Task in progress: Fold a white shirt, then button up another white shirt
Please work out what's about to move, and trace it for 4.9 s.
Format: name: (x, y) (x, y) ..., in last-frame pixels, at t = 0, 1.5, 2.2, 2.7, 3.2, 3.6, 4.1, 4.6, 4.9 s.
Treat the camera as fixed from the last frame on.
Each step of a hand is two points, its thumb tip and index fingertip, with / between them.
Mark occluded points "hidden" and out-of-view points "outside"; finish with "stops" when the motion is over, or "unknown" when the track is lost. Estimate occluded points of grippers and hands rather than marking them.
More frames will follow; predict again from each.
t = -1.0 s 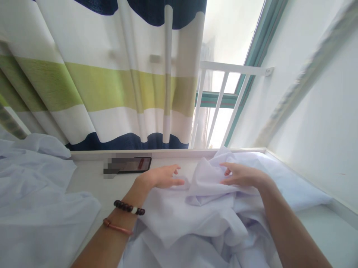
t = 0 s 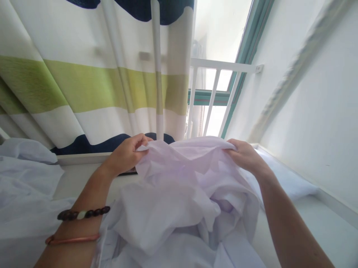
white shirt: (187, 201) (189, 214) (188, 190) (180, 206) (181, 208) (195, 213) (186, 216) (188, 225) (187, 225)
left hand: (150, 152)/(143, 150) (196, 215)/(197, 186) (138, 133)/(139, 133) (164, 158)/(167, 172) (182, 174)/(178, 185) (177, 185)/(175, 170) (172, 172)/(166, 180) (165, 178)/(172, 181) (170, 183)/(170, 182)
right hand: (225, 151)/(221, 152) (215, 152)/(215, 156) (238, 135)/(238, 138) (225, 146)/(221, 143) (199, 167)/(201, 175) (218, 155)/(226, 173) (218, 170)/(221, 179) (203, 177)/(194, 168) (221, 181)/(212, 172)

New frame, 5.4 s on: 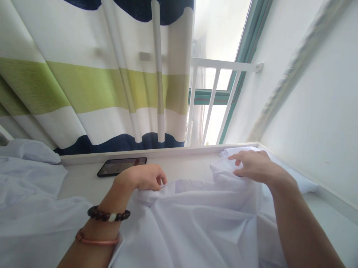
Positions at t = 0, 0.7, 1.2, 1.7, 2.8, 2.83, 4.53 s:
white shirt: (196, 223) (188, 204) (168, 203) (195, 198) (178, 198) (178, 198) (174, 201)
left hand: (163, 190)/(166, 190) (131, 126)/(129, 124) (153, 131)/(154, 129) (153, 153)/(152, 146) (145, 134)/(141, 131) (145, 134)/(141, 131) (135, 126)/(129, 122)
right hand: (233, 170)/(224, 161) (251, 170)/(239, 161) (194, 175)/(190, 162) (265, 130)/(252, 135) (215, 171)/(213, 156) (216, 173)/(213, 158) (201, 183)/(199, 184)

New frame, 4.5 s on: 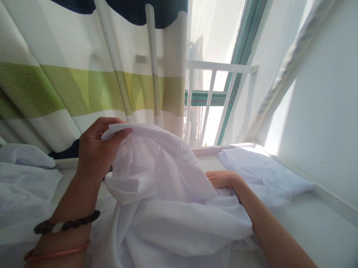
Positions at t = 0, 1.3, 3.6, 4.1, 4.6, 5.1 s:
white shirt: (171, 205) (183, 205) (186, 179) (187, 185) (206, 180) (201, 181)
left hand: (130, 129)/(124, 125) (139, 151)/(139, 147) (178, 141)/(176, 134) (163, 182)/(151, 176) (148, 156)/(146, 144) (181, 208)/(191, 192)
right hand: (198, 186)/(196, 186) (236, 144)/(237, 151) (201, 136)/(203, 128) (227, 188)/(223, 176) (245, 143)/(243, 142) (218, 203)/(211, 168)

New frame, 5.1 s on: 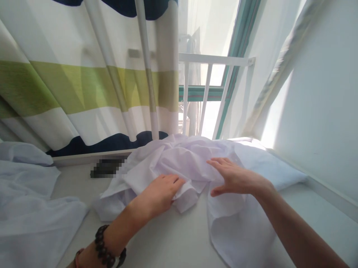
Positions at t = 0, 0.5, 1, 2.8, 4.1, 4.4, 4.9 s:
white shirt: (196, 175) (198, 175) (194, 179) (197, 176) (192, 173) (177, 178) (185, 179)
left hand: (176, 200)/(186, 186) (171, 188)/(175, 183) (138, 187)/(137, 176) (148, 178)/(147, 180) (131, 164)/(140, 164) (74, 146)/(92, 135) (141, 179)/(139, 184)
right hand: (212, 195)/(206, 162) (209, 172)/(212, 180) (224, 177)/(217, 164) (175, 210)/(179, 197) (188, 212)/(188, 210) (202, 165)/(205, 150) (223, 159)/(224, 154)

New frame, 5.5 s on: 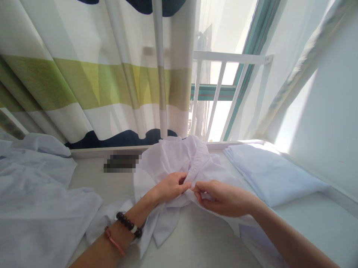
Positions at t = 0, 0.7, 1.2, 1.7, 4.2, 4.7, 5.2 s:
white shirt: (185, 182) (184, 199) (175, 202) (195, 197) (197, 196) (201, 194) (196, 200)
left hand: (194, 184)/(192, 188) (193, 174)/(188, 166) (180, 170)/(182, 178) (182, 172)/(187, 163) (157, 192)/(164, 171) unknown
right hand: (203, 200)/(202, 204) (214, 201)/(200, 206) (196, 189)/(193, 175) (212, 163)/(212, 164) unknown

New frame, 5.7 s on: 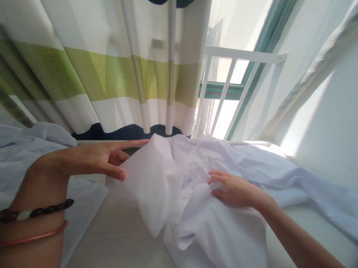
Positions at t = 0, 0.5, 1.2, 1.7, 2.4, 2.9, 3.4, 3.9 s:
white shirt: (204, 194) (208, 190) (216, 193) (222, 190) (216, 191) (212, 187) (207, 189) (207, 187)
left hand: (136, 171)/(150, 144) (180, 173)/(170, 161) unknown
right hand: (216, 194)/(208, 186) (185, 201)/(183, 186) (201, 169)/(195, 173) (231, 145)/(226, 148) (207, 200)/(199, 197) (207, 200)/(200, 197) (205, 200)/(199, 198) (201, 192)/(199, 176)

